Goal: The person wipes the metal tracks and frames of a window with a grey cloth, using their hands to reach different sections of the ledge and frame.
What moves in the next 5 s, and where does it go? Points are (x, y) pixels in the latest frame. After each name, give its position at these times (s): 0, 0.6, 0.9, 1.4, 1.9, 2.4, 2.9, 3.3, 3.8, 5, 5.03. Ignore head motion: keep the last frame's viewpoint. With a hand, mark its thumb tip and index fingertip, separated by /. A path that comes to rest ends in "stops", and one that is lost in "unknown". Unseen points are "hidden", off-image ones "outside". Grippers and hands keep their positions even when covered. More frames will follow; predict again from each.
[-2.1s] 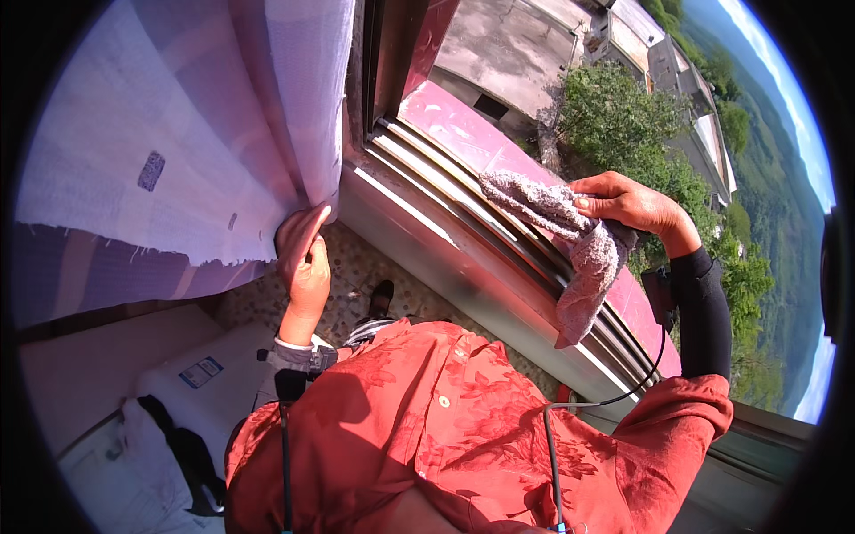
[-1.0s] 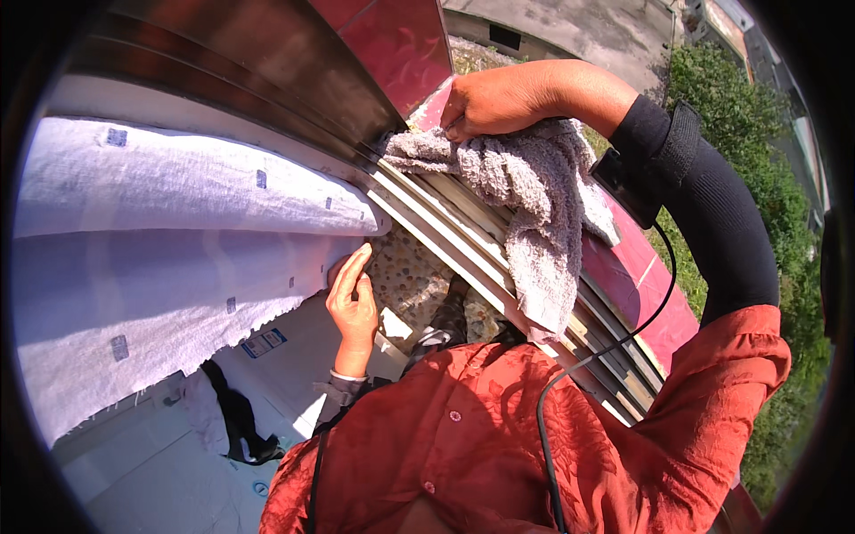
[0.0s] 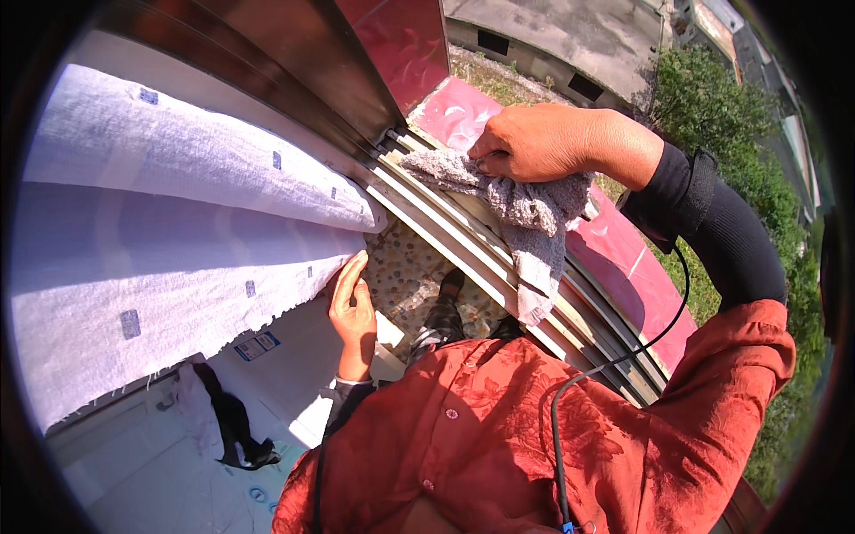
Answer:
grey cloth: (524, 211) (642, 347) (657, 370) (693, 412) (713, 434) (691, 399) (678, 392) (684, 373) (695, 344) (674, 318) (673, 320)
left hand: (359, 281)/(364, 259) (407, 294)/(420, 272) (429, 292)/(449, 274) (446, 275)/(468, 263) (437, 263)/(460, 247) (532, 275)/(563, 260) (686, 358)/(678, 325) (705, 288)/(691, 276) (692, 193)/(695, 168) (680, 235)/(665, 236) (683, 234)/(667, 235)
right hand: (489, 170)/(480, 157) (656, 342)/(650, 333) (675, 376)/(664, 358) (700, 427)/(695, 410) (723, 443)/(724, 417) (707, 405)/(701, 369) (690, 386)/(679, 346) (700, 360)/(689, 326) (713, 310)/(710, 285) (690, 331)/(707, 294) (689, 336)/(706, 299)

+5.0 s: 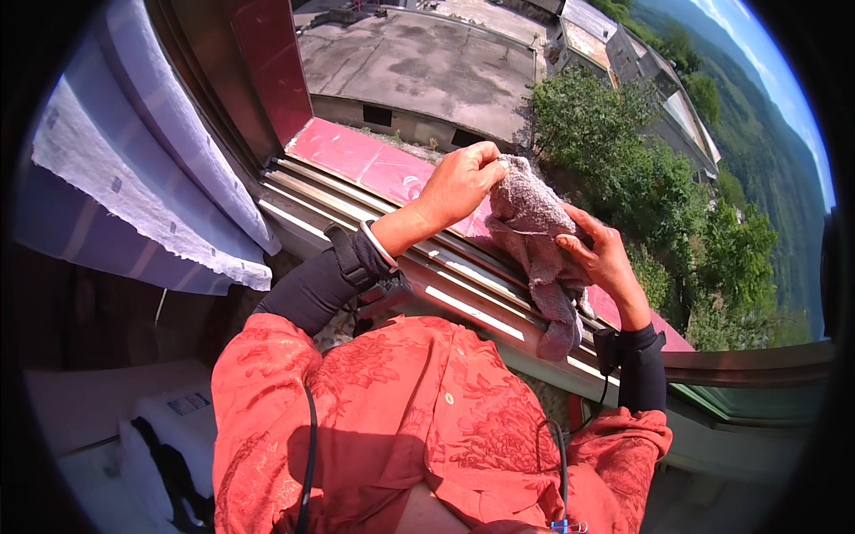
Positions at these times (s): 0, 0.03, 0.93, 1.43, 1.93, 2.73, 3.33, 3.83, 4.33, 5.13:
grey cloth: (534, 234) (534, 235) (522, 248) (526, 242) (531, 246) (528, 227) (457, 212) (359, 183) (316, 187) (309, 178)
left hand: (502, 163)/(492, 172) (503, 161)/(494, 170) (506, 158)/(488, 156) (509, 161)/(500, 154) (510, 173)/(509, 178) (513, 160)/(527, 163) (406, 157)/(430, 160) (314, 206)/(295, 190) (328, 212)/(297, 199) (321, 214)/(293, 205)
right hand: (558, 241)/(559, 206) (559, 245)/(560, 210) (583, 260)/(585, 242) (594, 250)/(589, 231) (597, 268)/(591, 242) (537, 242)/(545, 213) (474, 236)/(472, 187) (374, 186)/(345, 157) (347, 190)/(322, 172) (345, 190)/(318, 167)

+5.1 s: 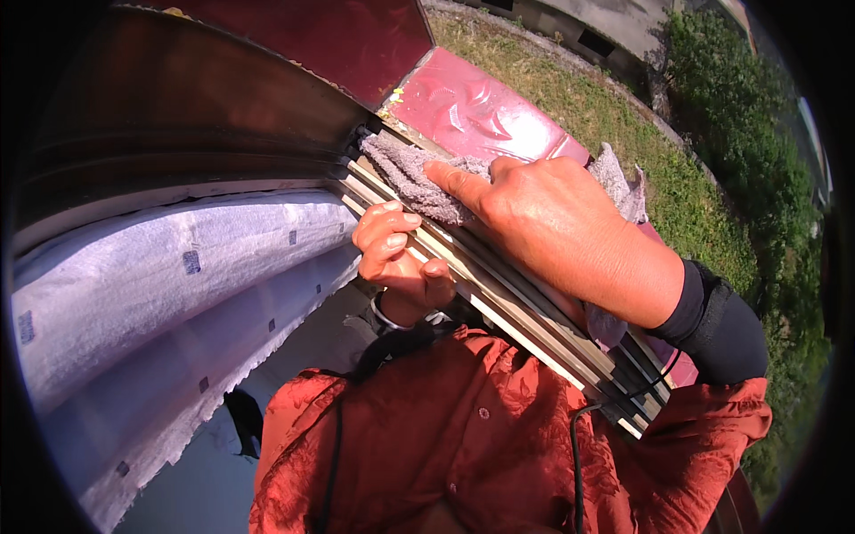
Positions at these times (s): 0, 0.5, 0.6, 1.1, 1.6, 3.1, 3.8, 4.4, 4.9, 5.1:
grey cloth: (430, 184) (553, 288) (577, 303) (578, 293) (568, 310) (552, 269) (611, 338) (511, 262) (604, 297) (634, 328)
left hand: (448, 265)/(401, 239) (446, 258)/(395, 229) (448, 255)/(396, 226) (440, 251)/(391, 218) (437, 251)/(391, 225) (445, 261)/(396, 230) (430, 257)/(382, 216) (428, 271)/(386, 229) stops
right hand: (491, 219)/(446, 163) (599, 327)/(569, 270) (622, 354)/(595, 295) (632, 328)/(600, 279) (619, 352)/(594, 294) (603, 297)/(559, 246) (652, 368)/(625, 325) (567, 284)/(518, 244) (664, 336)/(631, 285) (684, 354)/(645, 309)

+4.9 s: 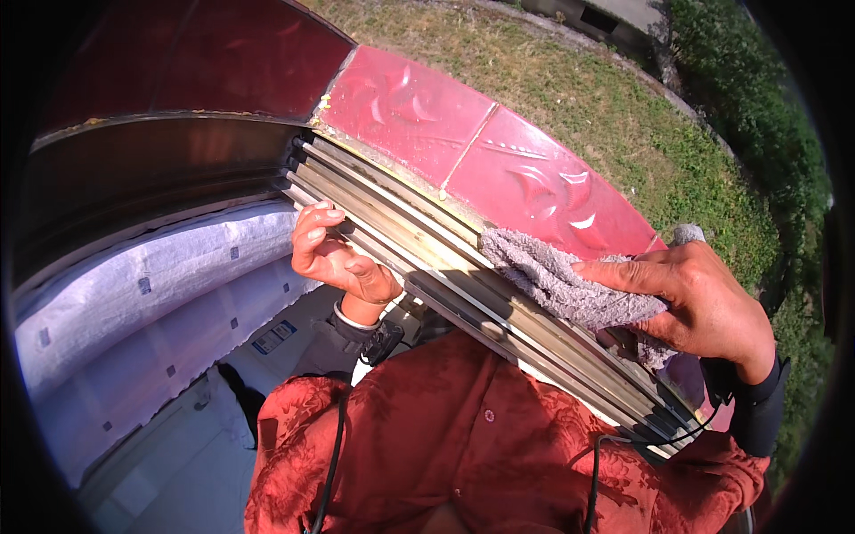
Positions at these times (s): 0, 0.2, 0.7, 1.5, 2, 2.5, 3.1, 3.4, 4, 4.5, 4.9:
grey cloth: (568, 284) (609, 320) (522, 259) (416, 153) (644, 356) (715, 423) (720, 379) (713, 347) (626, 310) (588, 322) (638, 365)
left hand: (360, 262)/(321, 226) (359, 267)/(321, 229) (365, 279)/(322, 236) (390, 264)/(343, 234) (373, 254)/(328, 221) (356, 228)/(319, 204) (358, 227)/(321, 205) (362, 226)/(327, 206) (361, 225)/(332, 203) (349, 233)/(324, 212) (344, 226)/(320, 204)
right hand: (648, 330)/(598, 269) (676, 351)/(619, 298) (614, 287)/(533, 236) (428, 153)/(408, 144) (681, 391)/(650, 344) (721, 451)/(722, 420) (728, 409)/(728, 359) (725, 366)/(721, 323) (640, 345)/(645, 295) (619, 352)/(601, 310) (664, 389)/(649, 356)

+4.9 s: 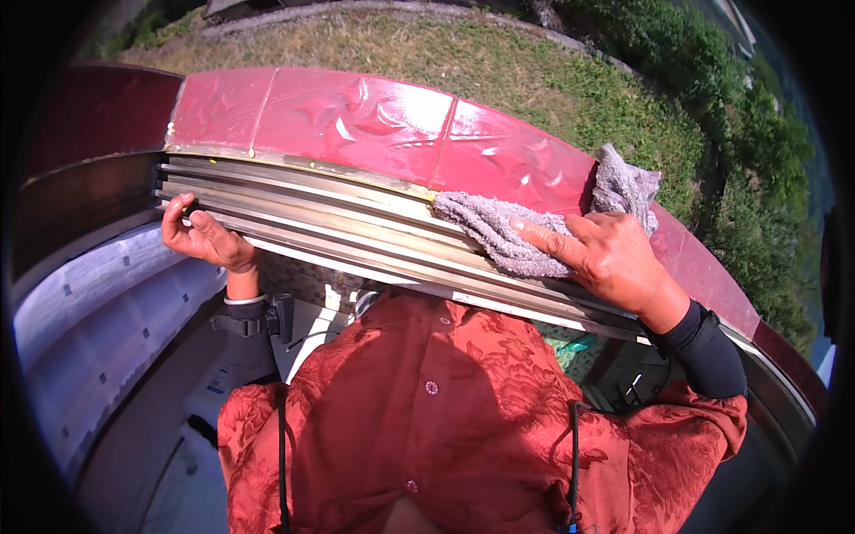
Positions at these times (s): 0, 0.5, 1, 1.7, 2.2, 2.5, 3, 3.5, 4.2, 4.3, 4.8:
grey cloth: (514, 238) (566, 247) (669, 264) (669, 258) (644, 251) (642, 247) (643, 237) (625, 213) (643, 229) (640, 229) (637, 223)
left hand: (195, 212)/(179, 204) (196, 213)/(179, 205) (202, 215)/(184, 206) (209, 191)/(194, 185) (262, 182)/(248, 170) (534, 222)/(518, 179) (664, 219)/(669, 188) (663, 136)/(653, 134) (634, 153)/(679, 112) (641, 148)/(687, 120) (560, 170)/(604, 128)
right hand: (567, 256)/(515, 219) (608, 268)/(561, 241) (684, 303)/(656, 281) (667, 308)/(685, 246) (660, 281)/(658, 222) (653, 285)/(651, 222) (654, 271)/(661, 230) (659, 238)/(673, 209) (675, 267)/(699, 239) (666, 267)/(685, 240) (673, 270)/(694, 247)

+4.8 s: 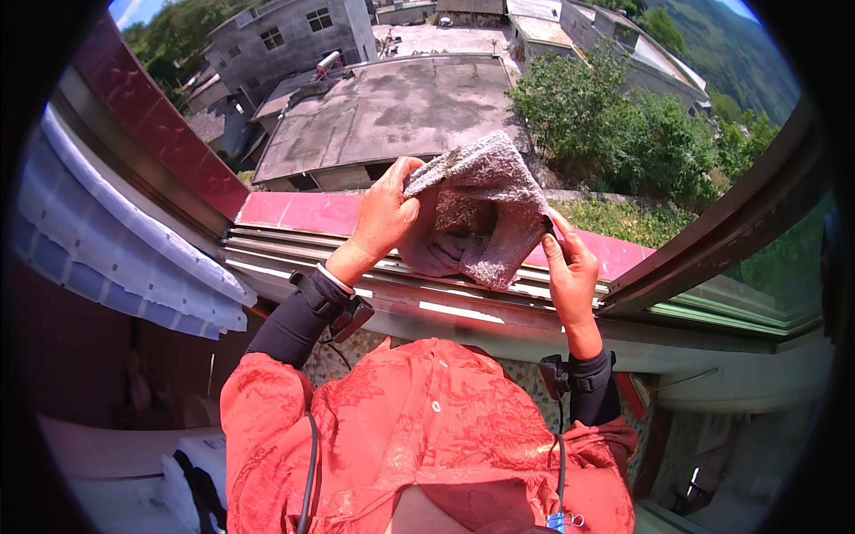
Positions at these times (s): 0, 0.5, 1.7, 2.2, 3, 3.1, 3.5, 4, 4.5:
grey cloth: (477, 211) (442, 172) (282, 240) (238, 248) (302, 254) (272, 254) (256, 237) (294, 246) (398, 262)
left hand: (412, 198)/(422, 167) (422, 114)/(434, 115) (265, 260)/(258, 253) (282, 302)/(278, 299) (274, 334)/(269, 331) (274, 333)/(268, 330) (285, 328)/(277, 322) (289, 339)/(282, 333) (315, 346)/(308, 342)
right hand: (545, 238)/(549, 211) (484, 208)/(471, 177) (321, 246)/(283, 227) (261, 240)/(248, 237) (328, 240)/(304, 241) (295, 247)/(285, 243) (251, 278)/(252, 272) (318, 277)/(304, 267) (438, 296)/(404, 275)

